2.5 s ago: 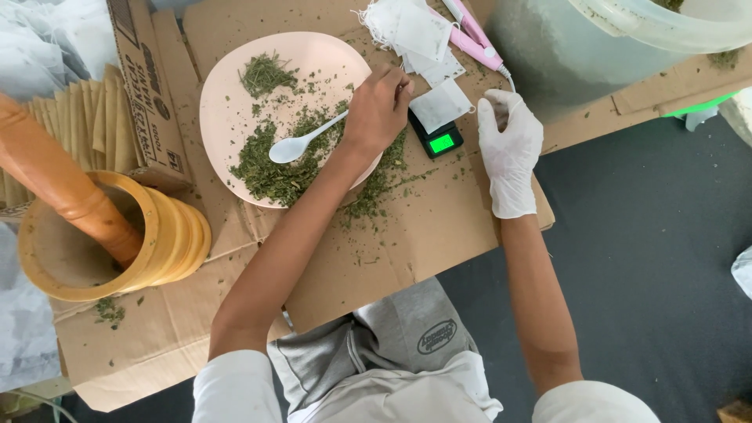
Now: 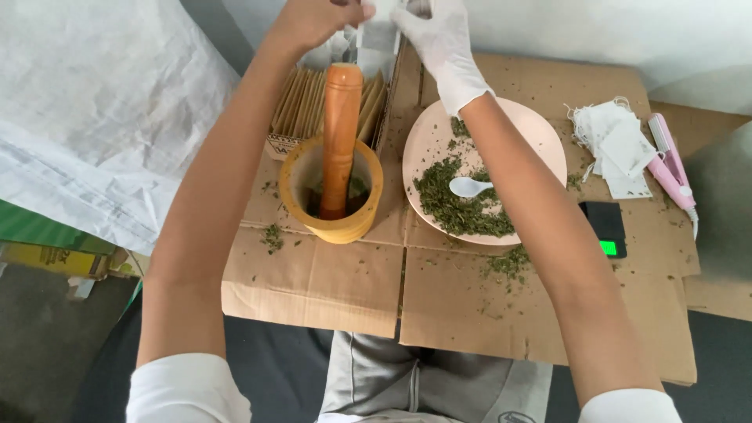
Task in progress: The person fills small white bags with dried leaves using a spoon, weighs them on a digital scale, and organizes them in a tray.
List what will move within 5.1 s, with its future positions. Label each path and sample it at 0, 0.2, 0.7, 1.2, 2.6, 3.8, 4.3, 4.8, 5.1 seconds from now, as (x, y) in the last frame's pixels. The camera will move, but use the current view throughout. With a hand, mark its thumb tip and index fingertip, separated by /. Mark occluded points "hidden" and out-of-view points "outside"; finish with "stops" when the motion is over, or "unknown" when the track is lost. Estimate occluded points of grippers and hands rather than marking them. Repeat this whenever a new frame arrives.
small white tea bag: hidden (377, 25) (373, 38) (372, 51) (376, 59) stops
small white tea bag: (627, 148) (627, 148) (627, 148) (627, 148) (607, 122) (610, 128) (515, 142) (503, 154) (509, 148)

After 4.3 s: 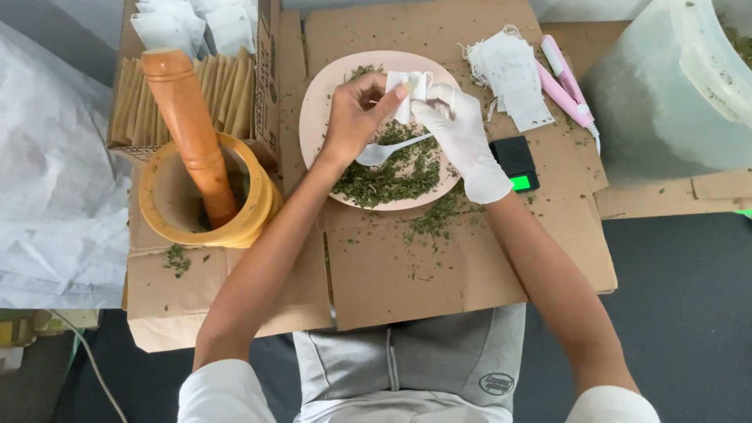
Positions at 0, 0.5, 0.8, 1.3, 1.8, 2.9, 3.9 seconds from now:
small white tea bag: (407, 93) (399, 105) (399, 98) (405, 105) (397, 121) (402, 122) (408, 127)
left hand: (406, 92)/(398, 107) (399, 108)/(400, 105) (405, 100)/(401, 100) (415, 109)/(409, 105) (408, 104)/(405, 105) (411, 102)/(408, 108) (410, 108)/(415, 110)
right hand: (419, 108)/(418, 110) (422, 117)/(422, 98) (419, 112)/(432, 97) (420, 114)/(429, 102) (413, 122)/(411, 116) (414, 121)/(425, 125) (421, 121)/(420, 120)

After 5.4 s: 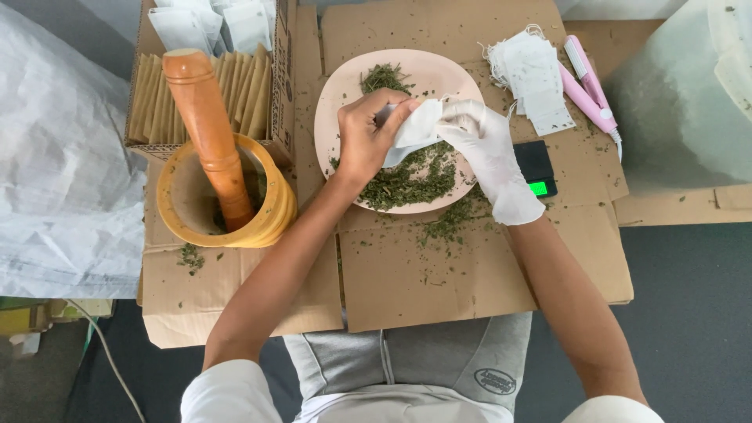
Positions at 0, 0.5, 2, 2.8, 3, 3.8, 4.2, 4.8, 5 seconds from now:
white plastic spoon: (396, 156) (396, 156) (396, 156) (396, 156) (412, 150) (378, 129) (423, 144) (400, 189) (408, 169)
small white tea bag: (417, 125) (416, 114) (428, 122) (409, 105) (388, 93) (344, 90) stops
left hand: (415, 96)/(417, 102) (415, 98)/(421, 103) (443, 147)/(444, 94) (425, 111)/(409, 76) (407, 98)/(384, 61) (365, 86)/(335, 60) stops
right hand: (438, 123)/(443, 112) (438, 125)/(453, 92) (448, 112)/(433, 117) (460, 109)/(446, 105) (430, 141)/(422, 135) (391, 108)/(404, 118) (453, 121)/(436, 130) (440, 176)/(420, 172) (447, 167)/(430, 159)

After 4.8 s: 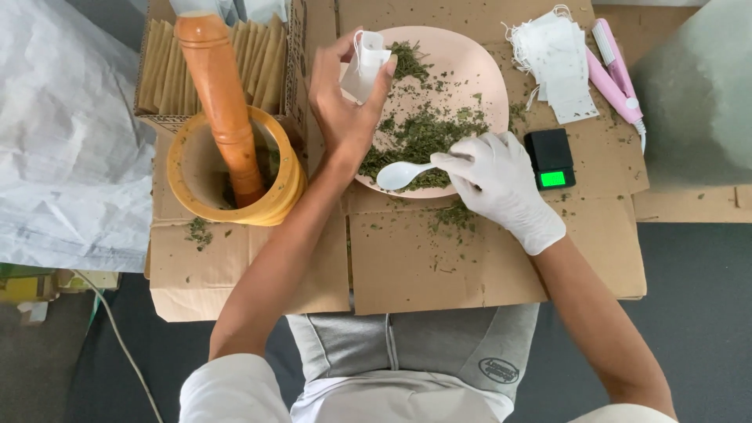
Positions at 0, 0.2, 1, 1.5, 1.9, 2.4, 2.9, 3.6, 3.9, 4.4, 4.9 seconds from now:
white plastic spoon: (423, 168) (434, 148) (402, 141) (431, 90) (437, 115) (453, 129) (482, 116) (461, 101) (490, 94) (491, 119) (476, 115)
small white tea bag: (365, 66) (365, 65) (363, 64) (362, 63) (366, 65) (376, 69) (374, 71) (372, 70) (372, 69) (374, 69) (389, 75)
left hand: (391, 63)/(357, 36) (391, 62)/(356, 35) (390, 62)/(355, 34) (387, 62)/(355, 33) (390, 64)/(358, 35) (403, 70)/(368, 37) (401, 71)/(369, 41) (395, 69)/(365, 38) (396, 69)/(365, 38) (400, 70)/(367, 39) (411, 80)/(382, 45)
right hand: (458, 160)/(436, 155) (465, 151)/(448, 142) (428, 143)/(413, 136) (458, 89)/(438, 88) (459, 97)/(441, 105) (478, 130)/(464, 123) (500, 113)/(501, 105) (485, 105)/(474, 98) (513, 96)/(503, 92) (512, 109)/(503, 109) (495, 110)/(489, 108)

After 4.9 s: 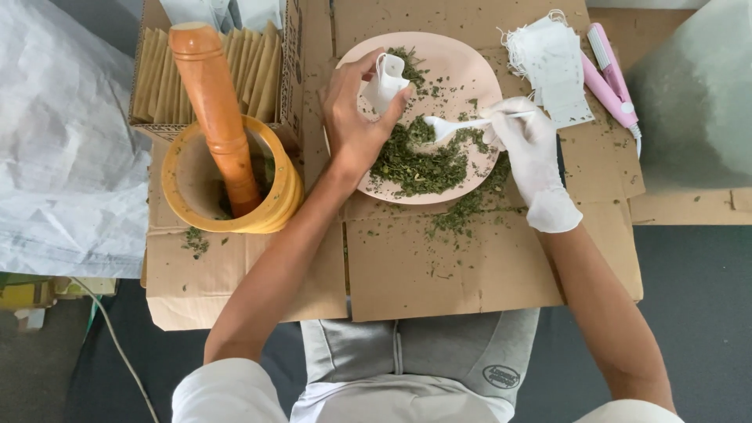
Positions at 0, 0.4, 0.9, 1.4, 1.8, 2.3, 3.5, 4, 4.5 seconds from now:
white plastic spoon: (472, 122) (513, 103) (499, 108) (432, 96) (482, 87) (431, 110) (450, 121) (449, 121) (463, 113)
small white tea bag: (385, 83) (415, 112) (424, 118) (419, 111) (397, 87) (396, 106) (415, 109) (416, 122) (424, 109)
left hand: (408, 88)/(378, 54) (435, 123)/(422, 84) (435, 136)/(434, 96) (433, 122)/(423, 86) (412, 95)/(391, 61) (396, 83)/(374, 54) (406, 113)/(419, 101) (446, 141)/(449, 95) (430, 116)/(423, 120)
right hand: (492, 117)/(486, 115) (548, 101)/(538, 102) (531, 92)/(517, 101) (455, 96)/(444, 104) (506, 82)/(491, 81) (454, 104)/(441, 104) (463, 115)/(448, 86) (460, 116)/(452, 113) (470, 107)/(470, 89)

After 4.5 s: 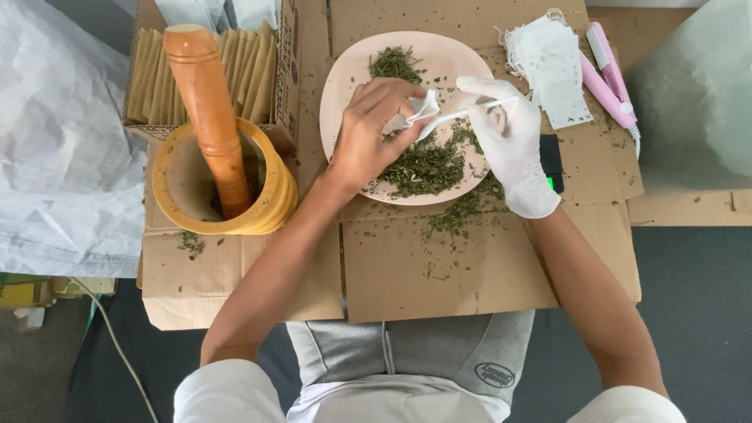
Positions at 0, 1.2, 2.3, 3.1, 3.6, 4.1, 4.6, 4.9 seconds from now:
white plastic spoon: (458, 114) hidden (493, 117) (499, 98) (509, 93) (504, 97) (499, 99) (496, 100)
small white tea bag: (419, 110) (410, 140) (398, 100) (402, 105) (413, 117) (411, 117) (412, 121) (416, 124)
left hand: (425, 117)/(418, 121) (437, 148)/(436, 112) (416, 111)/(403, 77) (420, 119)/(408, 81) (429, 132)/(423, 88) (428, 130)/(422, 90) (428, 130)/(425, 93) (437, 138)/(431, 96)
right hand: (466, 109)/(466, 90) (444, 131)/(439, 129) (515, 96)/(504, 97) (527, 81)/(522, 85) (542, 78)/(531, 89) (539, 80)/(531, 87) (532, 80)/(527, 84) (528, 80)/(524, 84)

